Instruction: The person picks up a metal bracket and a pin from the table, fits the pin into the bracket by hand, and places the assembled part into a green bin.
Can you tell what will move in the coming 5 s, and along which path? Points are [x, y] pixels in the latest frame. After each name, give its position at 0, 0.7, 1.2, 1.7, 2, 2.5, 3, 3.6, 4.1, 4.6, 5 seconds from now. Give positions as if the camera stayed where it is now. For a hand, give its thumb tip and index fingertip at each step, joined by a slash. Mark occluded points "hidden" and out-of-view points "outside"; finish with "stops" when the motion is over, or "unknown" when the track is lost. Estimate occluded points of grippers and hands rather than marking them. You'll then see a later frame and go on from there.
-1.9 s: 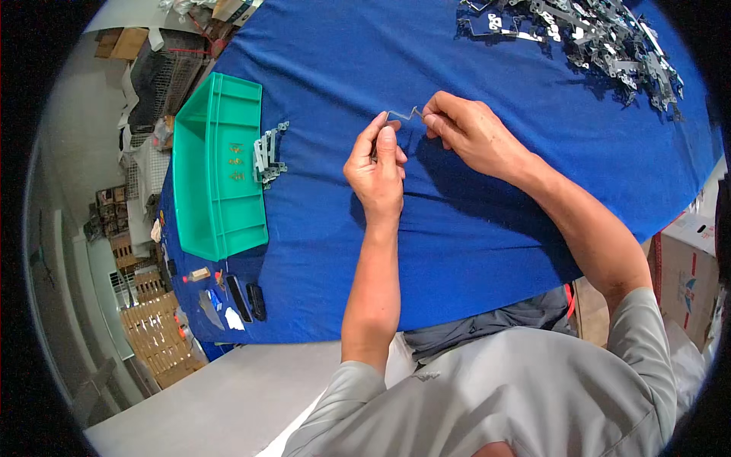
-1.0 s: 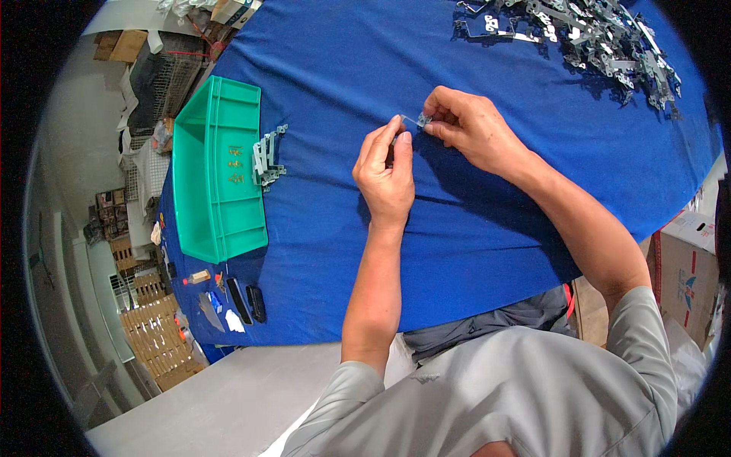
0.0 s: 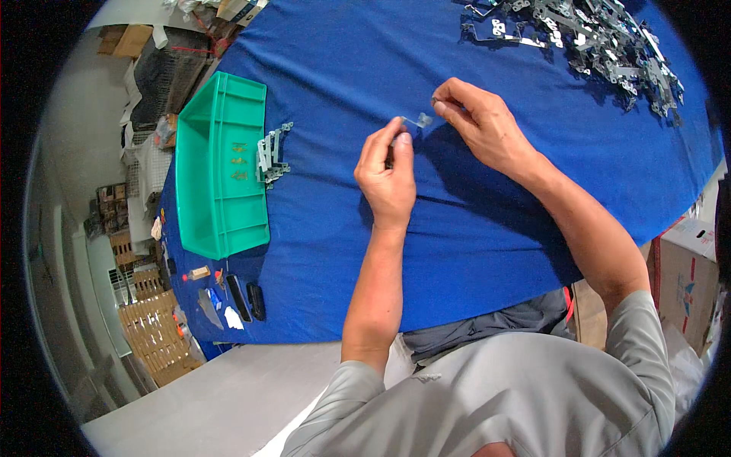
silver metal bracket: [408, 121] [403, 118] [414, 123] [401, 121] [401, 119] [419, 122] [425, 125] [273, 143] [269, 156] stops
small metal pin: [433, 101] [424, 117] [424, 126] [429, 107] [425, 118] [432, 118] [435, 98] [420, 99] [422, 96] [423, 105] hidden
left hand: [408, 136]/[402, 119] [403, 135]/[394, 118] [413, 139]/[408, 122] [398, 135]/[391, 117] [402, 136]/[394, 119] [422, 137]/[414, 119] [422, 138]/[415, 122] [288, 157]/[273, 144] unknown
right hand: [437, 106]/[436, 102] [432, 121]/[434, 121] [430, 130]/[438, 121] [438, 111]/[441, 112] [432, 123]/[434, 128] [436, 123]/[442, 115] [436, 100]/[437, 97] [424, 107]/[426, 105] [426, 103]/[427, 102] [427, 110]/[429, 107] [412, 150]/[404, 141]

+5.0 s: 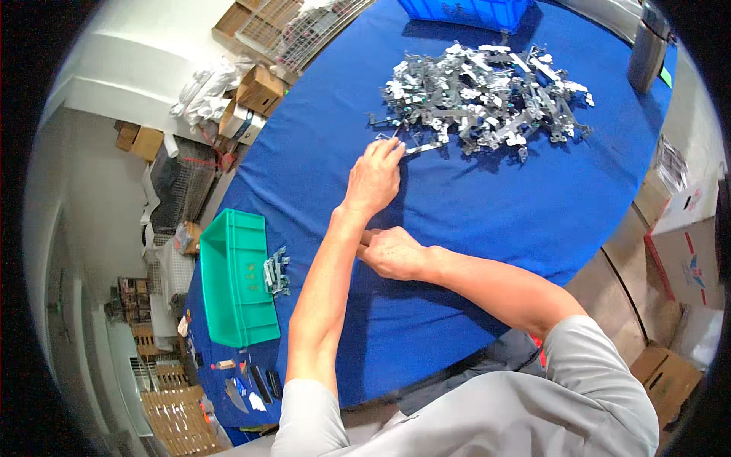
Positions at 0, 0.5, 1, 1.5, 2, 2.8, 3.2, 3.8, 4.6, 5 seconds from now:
silver metal bracket: hidden hidden [397, 214] [338, 233] [332, 222] [333, 242] [326, 231] [364, 257] [365, 242] [370, 242]
silver metal bracket: [417, 150] [429, 147] [399, 179] [387, 202] [391, 195] [345, 226] [357, 202] stops
left hand: [396, 163]/[398, 145] [410, 164]/[413, 137] [385, 193]/[389, 190] [340, 253]/[331, 230] [398, 208]/[395, 192] [346, 241]/[336, 242] [338, 223]/[330, 226] [359, 251]/[359, 237] stops
right hand: [371, 257]/[366, 250] [379, 257]/[379, 252] [371, 260]/[368, 254] [378, 260]/[377, 254] [377, 273]/[382, 268] [376, 268]/[381, 262] [376, 272]/[382, 265] [374, 240]/[377, 238] [379, 238]/[385, 238] [383, 239]/[383, 235]

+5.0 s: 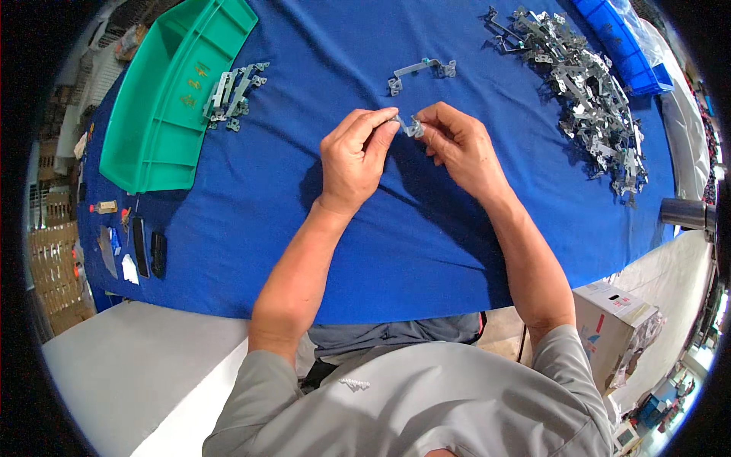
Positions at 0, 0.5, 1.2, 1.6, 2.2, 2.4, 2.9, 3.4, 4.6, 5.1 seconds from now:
small metal pin: [413, 120] [419, 114] [409, 122] [416, 119] [428, 104] [413, 122] [407, 131] [407, 131] [413, 124] [423, 115]
silver metal bracket: [400, 121] [412, 131] [386, 117] [399, 120] [403, 137] [378, 126] [384, 128] [400, 138] [403, 137] [417, 147]
left hand: [393, 122]/[394, 109] [404, 132]/[408, 119] [378, 115]/[382, 112] [391, 124]/[392, 110] [396, 135]/[398, 123] [369, 121]/[374, 114] [377, 130]/[378, 118] [395, 143]/[396, 128] [396, 139]/[399, 123] [403, 139]/[405, 127]
right hand: [419, 128]/[416, 123] [424, 116]/[417, 120] [413, 130]/[410, 136] [420, 130]/[416, 128] [427, 109]/[423, 117] [424, 123]/[420, 132] [413, 136]/[414, 136] [414, 134]/[406, 139] [420, 126]/[409, 125] [425, 119]/[420, 128]

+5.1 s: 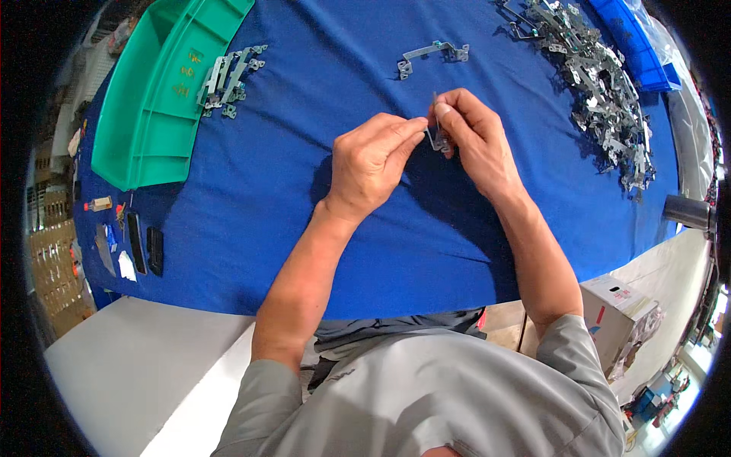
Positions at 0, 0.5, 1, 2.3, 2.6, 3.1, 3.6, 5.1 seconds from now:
small metal pin: [435, 101] [421, 113] [429, 110] [428, 112] [430, 113] [420, 115] stops
silver metal bracket: [428, 134] [393, 108] [416, 118] [415, 119] [425, 131] [392, 109] [414, 118] [402, 112]
left hand: [414, 125]/[417, 113] [382, 107]/[388, 102] [405, 124]/[410, 109] [404, 123]/[406, 112] [412, 130]/[415, 121] [383, 108]/[387, 102] [401, 120]/[403, 110] [389, 113]/[393, 103]
right hand: [438, 105]/[432, 114] [425, 120]/[424, 127] [436, 112]/[426, 109] [433, 116]/[427, 118] [434, 114]/[428, 117] [425, 121]/[420, 128] [435, 116]/[424, 115] [428, 123]/[429, 124]

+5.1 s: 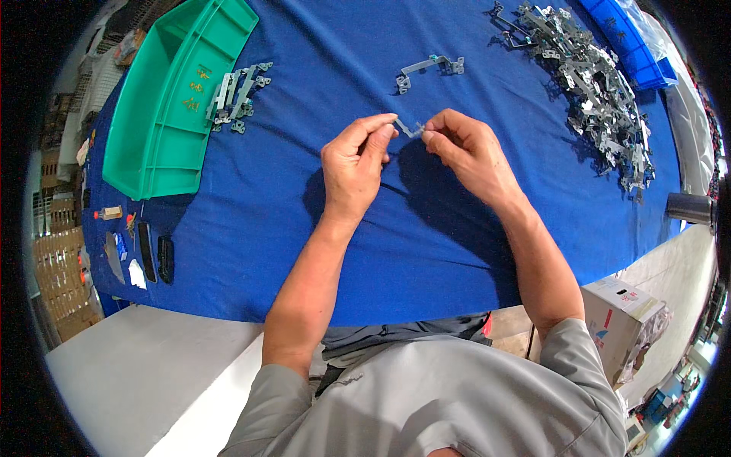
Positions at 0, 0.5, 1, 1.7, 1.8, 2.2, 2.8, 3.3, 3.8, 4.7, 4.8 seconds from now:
small metal pin: [421, 128] [423, 128] [413, 127] [418, 130] [415, 128] [421, 116] [419, 128] [429, 114] [416, 128] [422, 129] [423, 129]
left hand: [388, 126]/[392, 116] [400, 135]/[403, 124] [380, 124]/[385, 114] [389, 129]/[390, 115] [391, 131]/[394, 116] [384, 126]/[387, 115] [390, 129]/[391, 115] [398, 135]/[402, 123] [382, 125]/[385, 113] [390, 127]/[393, 114] [392, 128]/[394, 114]
right hand: [426, 135]/[428, 135] [431, 128]/[417, 122] [420, 132]/[416, 139] [423, 129]/[420, 129] [420, 135]/[417, 133] [428, 125]/[424, 127] [422, 135]/[426, 132] [433, 119]/[434, 115] [419, 135]/[417, 139] [424, 135]/[428, 134] [425, 135]/[429, 134]

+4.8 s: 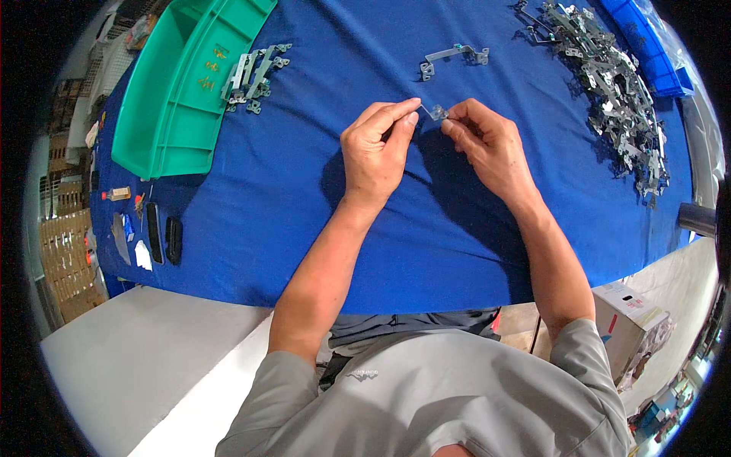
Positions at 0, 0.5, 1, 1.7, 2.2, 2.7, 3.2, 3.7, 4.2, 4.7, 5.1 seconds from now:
small metal pin: [444, 118] [442, 113] [440, 116] [439, 117] [440, 118] [442, 117] [448, 109] [443, 116] [455, 98] [438, 112] [438, 112]
silver metal bracket: [425, 110] [432, 115] [415, 107] [426, 113] [415, 107] [421, 110] [433, 120] [411, 114] [413, 107] [392, 117] [397, 123]
left hand: [413, 115]/[416, 101] [420, 120]/[425, 106] [405, 110]/[408, 100] [417, 117]/[421, 103] [405, 112]/[408, 101] [410, 116]/[414, 103] [419, 120]/[424, 108] [409, 115]/[409, 101] [397, 108]/[404, 82] [389, 104]/[398, 88] [397, 111]/[401, 98]
right hand: [446, 123]/[450, 123] [447, 121]/[449, 116] [443, 123]/[441, 127] [445, 122]/[449, 117] [442, 123]/[437, 130] [443, 124]/[446, 119] [451, 113]/[455, 109] [450, 123]/[452, 114] [458, 106]/[453, 109] [443, 122]/[443, 119] [443, 122]/[443, 121]

